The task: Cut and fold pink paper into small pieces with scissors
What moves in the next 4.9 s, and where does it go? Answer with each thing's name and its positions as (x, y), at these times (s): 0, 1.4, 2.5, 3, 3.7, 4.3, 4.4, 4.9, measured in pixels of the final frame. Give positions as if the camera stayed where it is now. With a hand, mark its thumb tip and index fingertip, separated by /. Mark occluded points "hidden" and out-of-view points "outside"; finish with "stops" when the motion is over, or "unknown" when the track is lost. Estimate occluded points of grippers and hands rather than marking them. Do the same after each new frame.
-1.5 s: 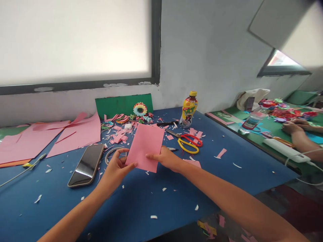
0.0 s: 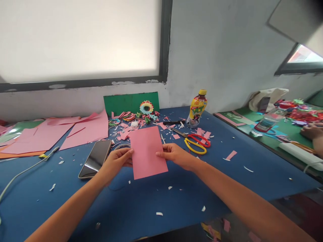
folded pink paper sheet: (148, 152) (144, 177) (155, 178) (153, 192) (151, 162) (157, 168) (157, 168) (162, 172)
left hand: (137, 150)/(140, 153) (146, 175)/(142, 154) (163, 194)/(155, 163) (148, 166)/(150, 167) (136, 149)/(141, 154) (147, 163)/(153, 158) (146, 162)/(152, 156) (139, 165)/(147, 159)
right hand: (156, 153)/(152, 152) (186, 137)/(188, 134) unknown

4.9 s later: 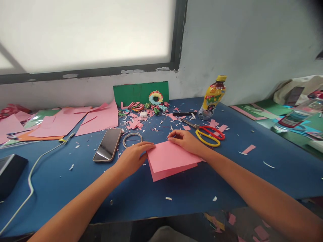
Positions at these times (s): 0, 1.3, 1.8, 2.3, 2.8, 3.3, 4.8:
folded pink paper sheet: (172, 160) (164, 152) (169, 165) (171, 166) (169, 164) (158, 160) (157, 152)
left hand: (148, 152)/(157, 148) (154, 149)/(156, 144) (162, 190)/(167, 154) (166, 189)/(170, 157) (154, 168)/(163, 151) (147, 150)/(136, 128) (148, 145)/(143, 129)
right hand: (169, 139)/(169, 140) (171, 138)/(169, 133) (167, 144)/(164, 140) (170, 130)/(168, 134) (176, 122)/(172, 129) (178, 126)/(177, 130) (170, 144)/(169, 145)

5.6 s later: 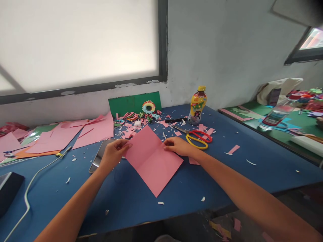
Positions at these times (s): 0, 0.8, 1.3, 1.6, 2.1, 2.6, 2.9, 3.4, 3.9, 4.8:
folded pink paper sheet: (152, 159) (156, 160) (158, 161) (158, 164) (158, 160) (158, 157) (158, 158) (158, 157) (158, 157) (158, 170)
left hand: (132, 144)/(131, 143) (136, 151)/(132, 153) (140, 155)/(138, 154) (140, 155)/(139, 151) (138, 152)/(139, 151) (137, 151)/(140, 151) (138, 151)/(140, 151) (138, 151)/(140, 150) (137, 151)/(138, 150) (140, 155)/(136, 139)
right hand: (164, 148)/(163, 147) (167, 146)/(164, 144) (168, 146)/(163, 146) (167, 147)/(161, 147) (168, 142)/(162, 142) (168, 140)/(163, 140) (168, 139)/(163, 139) (169, 139)/(165, 141) (169, 139)/(166, 141) (165, 148)/(161, 150)

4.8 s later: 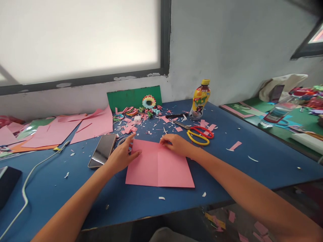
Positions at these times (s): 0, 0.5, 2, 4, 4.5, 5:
folded pink paper sheet: (158, 165) (154, 183) (139, 146) (142, 142) (149, 142) (157, 137)
scissors with red and yellow handles: hidden hidden (188, 119) (191, 144) (189, 147) (189, 134)
left hand: (140, 150)/(136, 134) (145, 158)/(144, 154) (144, 156)/(150, 153) (121, 161)/(125, 167) (144, 131)/(137, 117) (166, 128)/(163, 126)
right hand: (166, 143)/(161, 145) (158, 154)/(152, 154) (189, 117)/(185, 129) (196, 143)/(183, 155) (185, 152)/(174, 144) (189, 135)/(179, 136)

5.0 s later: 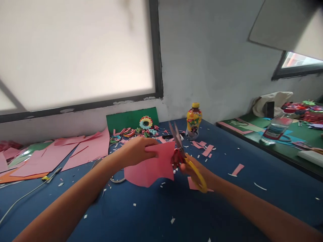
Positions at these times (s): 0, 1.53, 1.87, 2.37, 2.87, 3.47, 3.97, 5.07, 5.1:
folded pink paper sheet: (150, 165) (142, 166) (147, 173) (148, 172) (148, 175) (144, 184) (141, 182) (139, 174) (142, 174)
scissors with red and yellow handles: (185, 160) (194, 179) (194, 182) (195, 181) (195, 182) (195, 183) (191, 188) (196, 183) (196, 183)
left hand: (160, 155)/(157, 153) (144, 170)/(144, 173) (147, 166)/(144, 169) (147, 165)/(145, 168) (149, 165)/(147, 168) (152, 165)/(149, 173) (148, 175)/(151, 163) (137, 191)/(136, 186) (137, 192)/(135, 186)
right hand: (182, 164)/(174, 163) (198, 180)/(192, 191) (208, 188)/(200, 198) (199, 194)/(197, 197) unknown

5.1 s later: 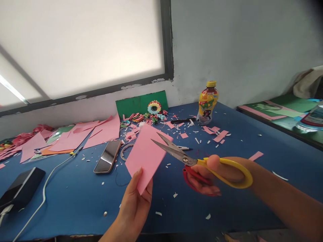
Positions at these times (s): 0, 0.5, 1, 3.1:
folded pink paper sheet: (146, 155) (135, 151) (131, 151) (125, 144)
scissors with red and yellow handles: (198, 165) (200, 166) (196, 166) (190, 178)
left hand: (142, 169)/(140, 164) (127, 162)/(124, 154) (123, 159)/(119, 150) (126, 159)/(128, 151)
right hand: (214, 154)/(203, 189) (226, 155)/(205, 186) (210, 156)/(200, 185) (177, 186)/(188, 191)

